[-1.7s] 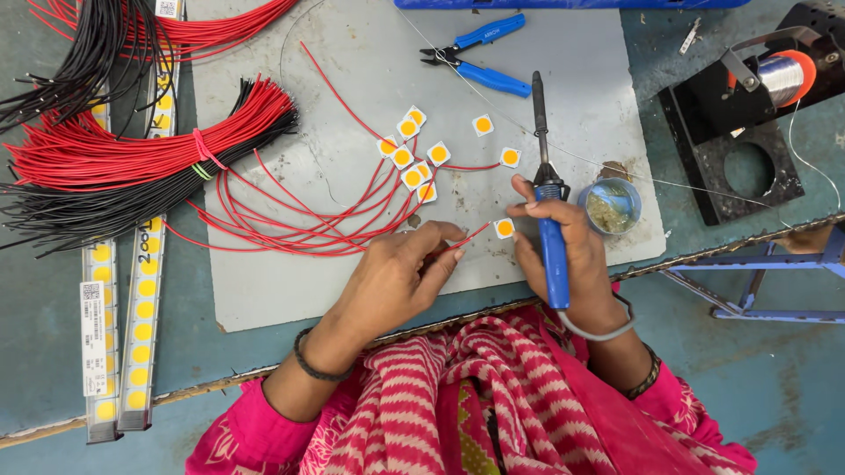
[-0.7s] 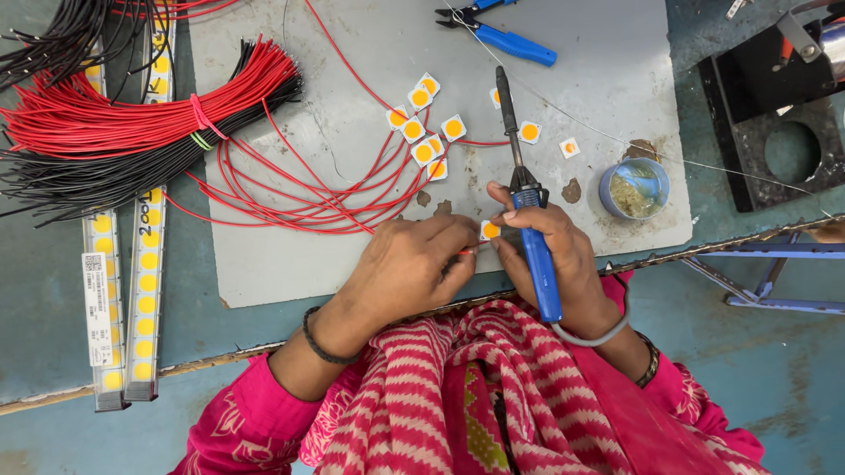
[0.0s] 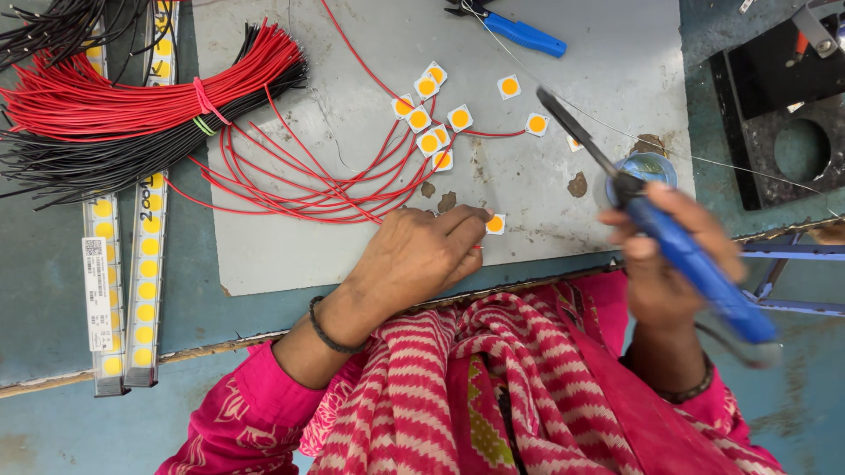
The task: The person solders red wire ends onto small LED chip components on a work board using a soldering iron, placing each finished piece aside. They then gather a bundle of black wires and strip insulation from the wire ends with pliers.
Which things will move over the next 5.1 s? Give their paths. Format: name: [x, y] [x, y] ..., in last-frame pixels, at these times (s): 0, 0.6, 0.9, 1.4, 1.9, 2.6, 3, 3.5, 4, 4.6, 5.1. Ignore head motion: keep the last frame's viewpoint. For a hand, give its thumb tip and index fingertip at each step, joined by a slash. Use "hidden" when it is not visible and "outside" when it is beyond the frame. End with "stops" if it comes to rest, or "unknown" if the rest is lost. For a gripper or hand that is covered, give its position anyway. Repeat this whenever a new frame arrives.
blue soldering iron: [650, 218] [665, 258] [664, 263] [665, 275] [657, 273] [638, 144] [535, 67] [563, 77] [554, 74] [557, 124] [564, 103]
square yellow LED chip: [495, 224] [495, 223] [496, 223] [494, 224] [493, 224] [495, 224] [498, 225] [489, 172] [453, 143] stops
square yellow LED chip: [508, 86] [508, 86] [508, 86] [508, 86] [508, 86] [508, 86] [508, 86] [528, 115] [528, 136] [527, 162] [527, 129]
left hand: [474, 247]/[475, 226] [475, 251]/[470, 234] [475, 251]/[468, 236] [476, 252]/[471, 235] [477, 252]/[472, 235] [478, 251]/[471, 236] [479, 257]/[475, 240] [470, 209]/[463, 194] [435, 187]/[436, 165] [460, 205]/[465, 191] [464, 207]/[469, 191]
right hand: [641, 241]/[659, 196] [635, 244]/[636, 238] [620, 253]/[623, 238] [626, 258]/[631, 247] [605, 256]/[612, 244] [614, 154]/[621, 127] [512, 110]/[519, 58] [523, 117]/[548, 68] [519, 131]/[536, 77] [525, 174]/[536, 136] [541, 142]/[546, 104]

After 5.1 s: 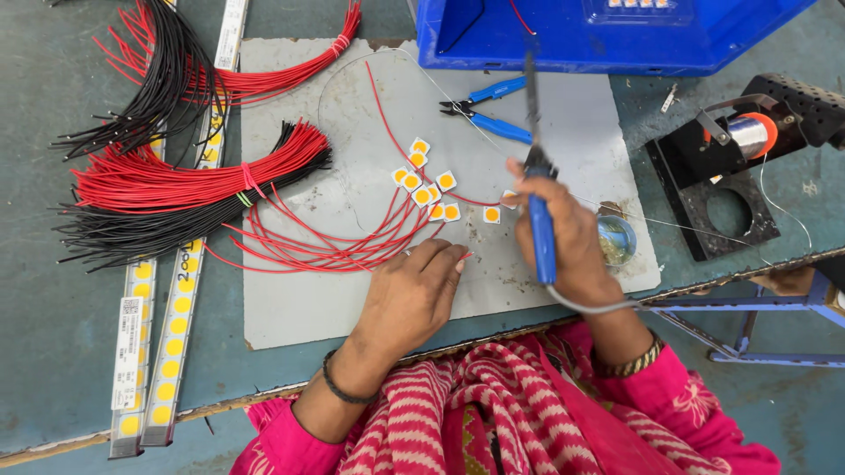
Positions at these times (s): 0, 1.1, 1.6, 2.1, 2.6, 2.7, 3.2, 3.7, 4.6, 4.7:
blue soldering iron: [537, 178] [515, 254] [629, 303] [641, 311] [635, 309] [635, 309] [641, 318] [635, 317] [647, 310] [654, 307]
square yellow LED chip: [510, 199] [488, 280] stops
left hand: [458, 266]/[463, 252] [468, 305]/[464, 290] [466, 306]/[467, 286] [469, 306]/[467, 289] [468, 307]/[466, 292] [468, 309]/[466, 292] [470, 307]/[471, 289] [471, 309]/[467, 294] [471, 314]/[465, 300] [467, 315]/[468, 304]
right hand: [521, 209]/[523, 179] [491, 292]/[505, 264] [636, 323]/[644, 280] [627, 299]/[616, 298] [606, 295]/[598, 292] [604, 295]/[598, 292] [615, 304]/[612, 297] [596, 304]/[595, 299] [640, 298]/[630, 291] [667, 300]/[658, 292]

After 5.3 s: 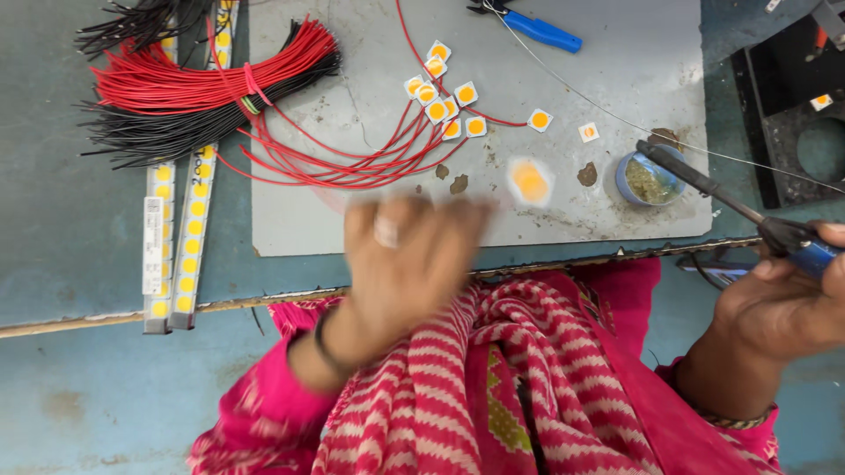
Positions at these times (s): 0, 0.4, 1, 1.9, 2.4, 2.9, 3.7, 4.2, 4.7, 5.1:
blue soldering iron: [779, 235] [754, 234] [751, 246] [745, 250] [800, 264] [754, 240] [705, 230] [731, 237] [786, 260] outside
bunch of LED chips with red wires: [385, 150] [385, 150] [401, 142] [430, 136] [431, 145] [431, 145] [403, 164] [433, 191] [465, 175] [439, 89]
square yellow LED chip: [529, 181] [462, 136] [462, 136] [462, 136] [462, 136] [462, 136] hidden hidden hidden hidden
LED chip with red wire: [540, 120] [540, 120] [540, 120] [540, 120] [551, 74] hidden hidden hidden hidden hidden
left hand: [476, 219]/[473, 205] [380, 128]/[387, 112] [371, 158]/[367, 147] [434, 112]/[441, 103] [507, 83]/[501, 85] unknown
right hand: outside/[811, 250] [825, 271]/[790, 254] [818, 278]/[787, 267] [812, 273]/[784, 255] outside/[793, 304] [832, 301]/[776, 264] [750, 259]/[730, 243] [778, 271]/[754, 257] [843, 294]/[817, 271] outside

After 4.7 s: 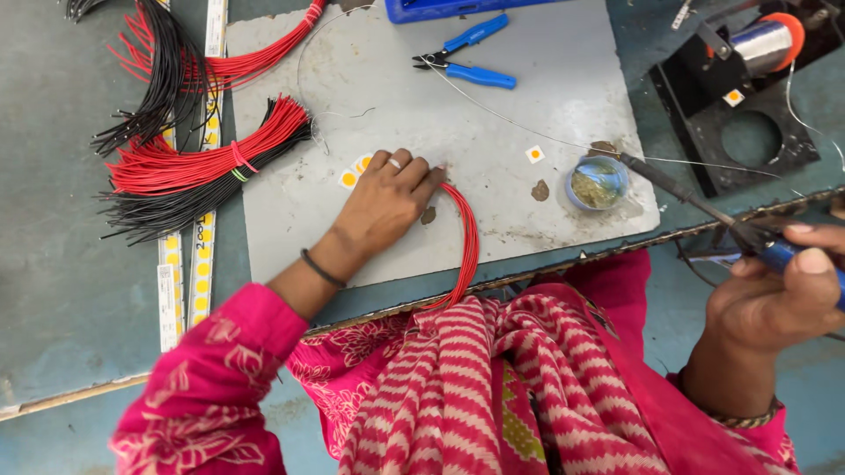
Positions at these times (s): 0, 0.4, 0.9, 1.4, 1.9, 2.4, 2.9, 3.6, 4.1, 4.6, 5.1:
blue soldering iron: [755, 240] outside outside hidden hidden hidden hidden hidden hidden hidden hidden
banded bundle of red and black wires: [205, 174] [205, 174] [205, 174] [205, 174] [205, 174] [205, 174] [209, 166] outside [200, 254] [204, 277] [209, 283]
bunch of LED chips with red wires: [442, 205] [404, 134] [406, 134] [423, 121] [435, 120] [441, 139] [418, 166] stops
left hand: [423, 198]/[438, 170] [373, 126]/[377, 111] [361, 150]/[366, 146] [379, 146]/[378, 140] [395, 132]/[397, 128] [408, 146]/[412, 134] [301, 158]/[249, 117] outside [234, 259]/[227, 222] [226, 274]/[241, 257] [219, 287]/[237, 264]
right hand: [812, 265]/[787, 246] outside outside [836, 130]/outside [435, 247]/[427, 224] [478, 204]/[469, 192] [444, 221]/[433, 213] [321, 189]/[306, 172] [246, 227]/[232, 215] [236, 249]/[233, 246] [231, 255]/[227, 256]

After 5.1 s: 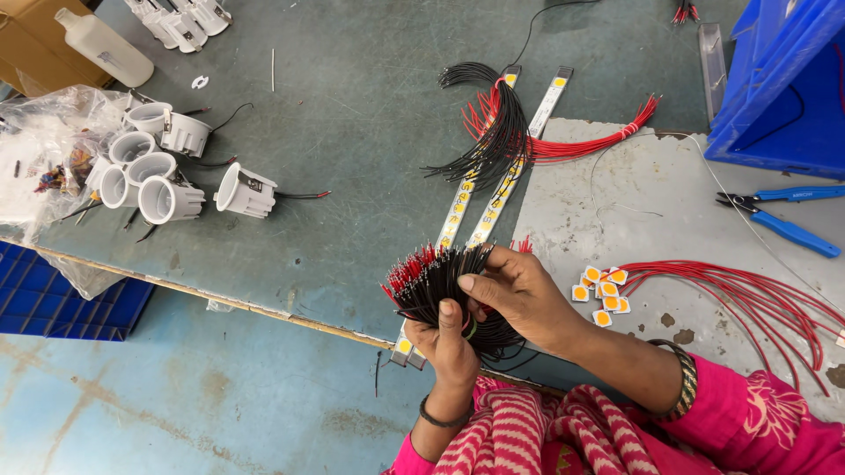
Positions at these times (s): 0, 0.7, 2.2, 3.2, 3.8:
banded bundle of red and black wires: [452, 297] [452, 297] [482, 349] [386, 250] [386, 250]
small bunch of black wires: hidden hidden [662, 237] [658, 308] [733, 436]
left hand: [450, 302]/[460, 289] [465, 291]/[455, 281] [491, 343]/[476, 331] [608, 340]/[634, 372] [689, 452]/[711, 467]
right hand: [467, 282]/[459, 280] [474, 285]/[463, 278] [800, 150]/[756, 155] [633, 337]/[653, 282] [712, 459]/[741, 459]

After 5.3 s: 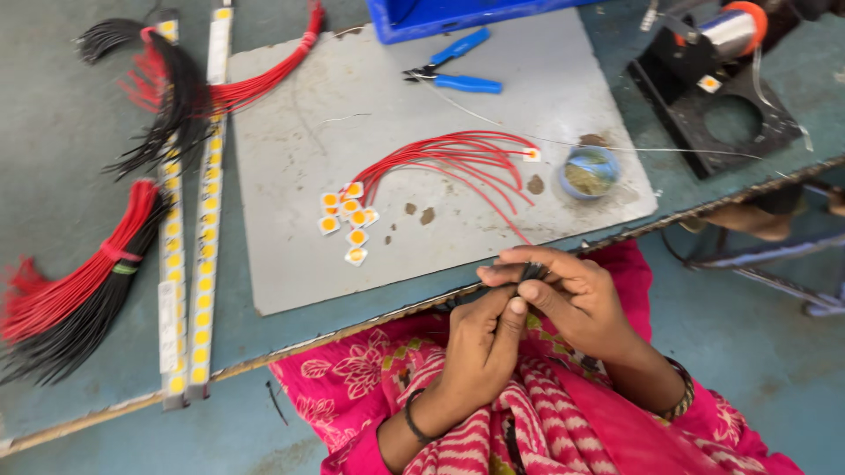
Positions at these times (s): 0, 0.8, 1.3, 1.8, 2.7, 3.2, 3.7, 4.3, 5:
blue-handled pliers: [452, 70] [457, 69] [530, 91] [614, 115] [542, 290] [561, 308] [551, 334] [548, 336] [541, 332]
small bunch of black wires: [508, 280] [492, 291] [447, 258] [481, 271] [443, 275] [495, 294] [490, 300] stops
left hand: [520, 299]/[528, 301] [482, 305]/[493, 312] [444, 279]/[443, 262] [478, 285]/[486, 270] [458, 273]/[463, 274] [482, 302]/[484, 310] [503, 307]/[502, 309] [504, 310]/[505, 328] [502, 308]/[504, 303]
right hand: [527, 284]/[510, 244] [489, 73]/[470, 30] unknown

